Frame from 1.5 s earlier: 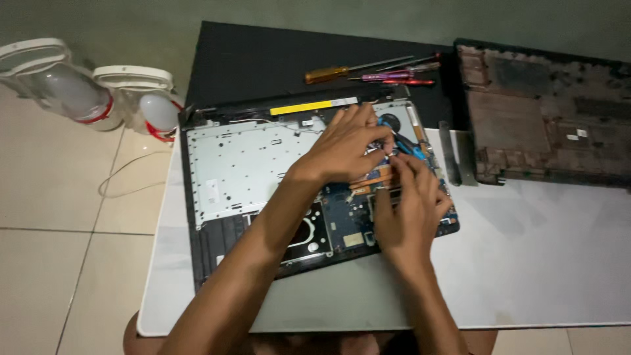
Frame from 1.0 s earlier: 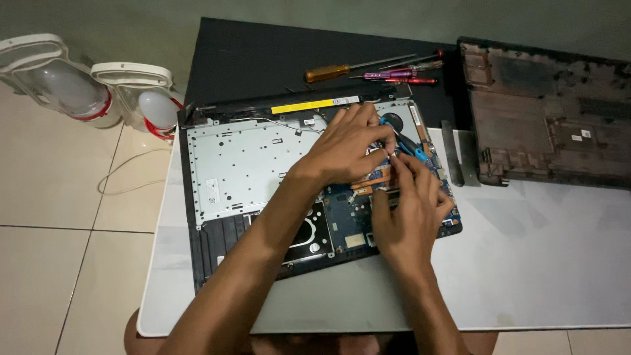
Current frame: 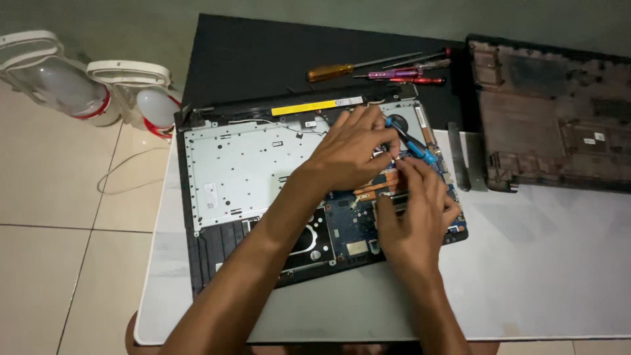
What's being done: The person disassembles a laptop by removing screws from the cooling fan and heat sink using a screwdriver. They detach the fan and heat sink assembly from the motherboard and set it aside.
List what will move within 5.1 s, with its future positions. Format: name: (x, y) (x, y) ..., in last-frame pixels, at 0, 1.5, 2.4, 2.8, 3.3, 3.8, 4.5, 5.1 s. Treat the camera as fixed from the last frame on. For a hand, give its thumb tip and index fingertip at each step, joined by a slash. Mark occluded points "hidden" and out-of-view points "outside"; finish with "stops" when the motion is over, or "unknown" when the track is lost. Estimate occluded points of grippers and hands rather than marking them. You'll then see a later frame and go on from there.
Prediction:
blue and black screwdriver: (414, 145) (414, 145) (414, 145) (414, 145) (414, 145) (426, 151) (432, 76) (420, 83)
left hand: (389, 159)/(384, 157) (391, 154)/(387, 154) (353, 127)/(354, 124) (355, 132)/(356, 132) (382, 142)/(377, 142) (372, 133)/(363, 100) (372, 133)/(370, 107) (377, 130)/(374, 113)
right hand: (383, 200)/(397, 165) (384, 205)/(393, 162) (400, 150)/(402, 147) (393, 156)/(405, 161) (430, 121)/(422, 111) (409, 162)/(416, 144) (408, 82)/(416, 88) (400, 94)/(407, 94)

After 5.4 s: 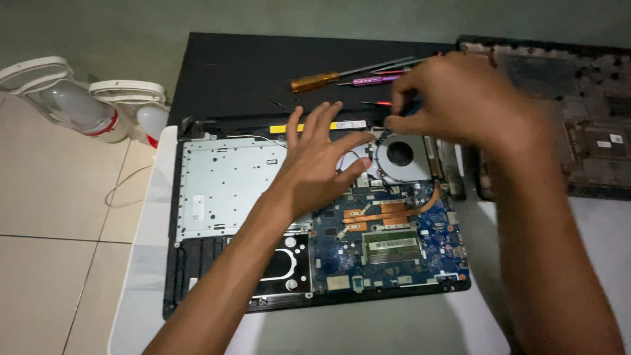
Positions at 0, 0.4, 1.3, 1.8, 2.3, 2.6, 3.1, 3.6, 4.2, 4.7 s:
blue and black screwdriver: (406, 110) (388, 121) (390, 122) (393, 118) (395, 115) (388, 107) (395, 110) (383, 125) (389, 129) (391, 126)
left hand: (368, 157)/(375, 137) (367, 161)/(369, 145) (369, 160)/(373, 140) (368, 158)/(371, 141) (368, 160)/(373, 143) (370, 160)/(374, 140) (368, 160)/(371, 142) (368, 159)/(373, 140) (362, 225)/(361, 220) (392, 211)/(372, 206)
right hand: (392, 124)/(402, 116) (385, 128)/(383, 114) (390, 128)/(377, 107) (356, 79)/(407, 95) (388, 125)/(375, 87) (377, 111)/(388, 85) (389, 119)/(376, 84) (371, 100)/(384, 84) (357, 114)/(379, 94) (358, 117)/(377, 89)

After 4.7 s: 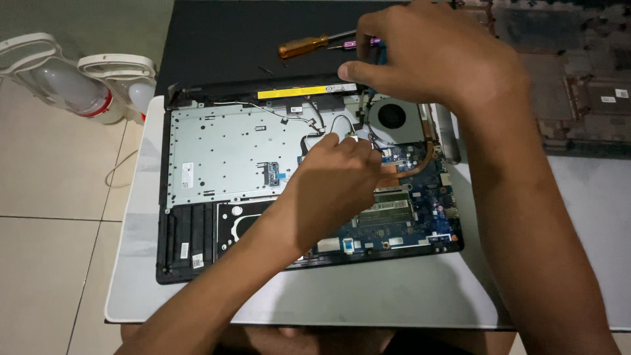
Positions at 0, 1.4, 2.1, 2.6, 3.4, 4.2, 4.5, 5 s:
blue and black screwdriver: (376, 74) (378, 65) (376, 66) hidden hidden (432, 33) (454, 40) (455, 32)
left hand: (385, 175)/(365, 171) (344, 118)/(339, 106) (344, 118)/(339, 104) (338, 107)/(342, 82) (369, 105)/(367, 105) (334, 52)/(338, 63) (336, 54)/(341, 56) (350, 42)/(355, 45)
right hand: (345, 73)/(366, 45) (374, 78)/(366, 47) (370, 76)/(368, 47) (347, 42)/(378, 44) (357, 72)/(372, 53) (420, 32)/(417, 32) (444, 36)/(450, 47) (438, 39)/(436, 41)

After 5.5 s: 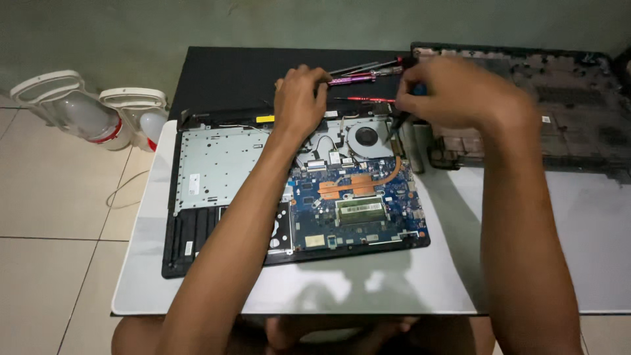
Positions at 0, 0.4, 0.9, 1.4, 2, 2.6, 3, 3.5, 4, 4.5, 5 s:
blue and black screwdriver: (408, 106) (414, 117) (412, 119) (405, 129) hidden hidden hidden hidden (405, 127) (403, 127) (405, 136)
left hand: (323, 82)/(330, 80) (379, 124)/(374, 112) (386, 143)/(389, 127) (380, 134)/(390, 124) (382, 141)/(378, 128) (377, 142)/(374, 128) (377, 142)/(384, 122) (376, 146)/(374, 133) (379, 146)/(372, 137) (384, 142)/(382, 132) (384, 142)/(392, 121)
right hand: (402, 99)/(412, 116) (410, 124)/(412, 133) (407, 125)/(413, 131) (393, 129)/(404, 132) (392, 121)/(404, 126) (389, 143)/(386, 130) (381, 138)/(393, 123) (398, 129)/(394, 117) (402, 131)/(382, 99) (400, 142)/(392, 121) (382, 115)/(403, 118)

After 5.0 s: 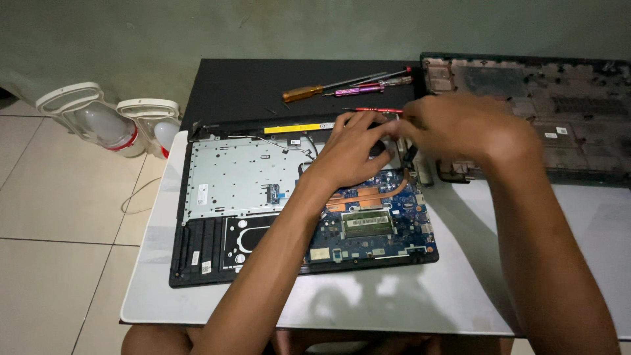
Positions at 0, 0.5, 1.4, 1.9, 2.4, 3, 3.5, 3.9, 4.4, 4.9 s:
blue and black screwdriver: (412, 148) (411, 143) (413, 143) (420, 129) (419, 131) (416, 133) (414, 133) (416, 132) (414, 136) (414, 137)
left hand: (391, 153)/(399, 132) (388, 155)/(392, 148) (385, 158)/(396, 153) (390, 169)/(397, 159) (387, 172)/(392, 137) (379, 170)/(384, 152) (389, 164)/(391, 138) (355, 132)/(365, 123) (357, 138)/(368, 132) (356, 139)/(368, 133)
right hand: (388, 127)/(410, 129) (415, 163)/(404, 137) (403, 144)/(405, 133) (414, 142)/(415, 136) (412, 145)/(415, 135) (410, 148)/(411, 141) (406, 148)/(411, 138) (408, 147)/(411, 142) (394, 136)/(407, 131) (406, 148)/(410, 139)

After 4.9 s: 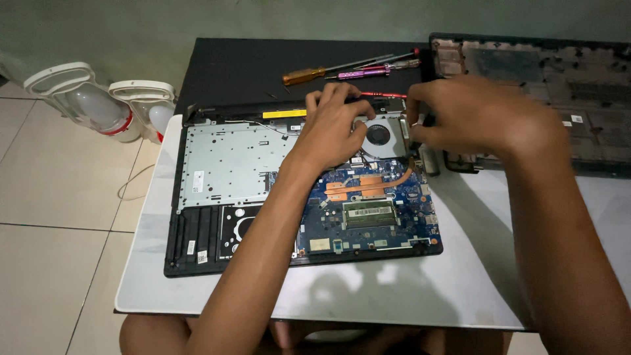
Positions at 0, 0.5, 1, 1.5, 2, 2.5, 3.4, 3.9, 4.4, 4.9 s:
blue and black screwdriver: (422, 123) (421, 88) (419, 91) (419, 90) (419, 91) (418, 90) (398, 85) (385, 86) (381, 93) (387, 90)
left hand: (360, 125)/(372, 119) (369, 131)/(376, 119) stops
right hand: (413, 135)/(418, 126) (408, 86)/(420, 88) (404, 93)/(417, 89) (405, 91)/(419, 88) (405, 91)/(420, 94) (405, 94)/(416, 88) (390, 99)/(392, 97) (382, 89)/(379, 71) (384, 94)/(377, 82) (376, 87)/(402, 70)

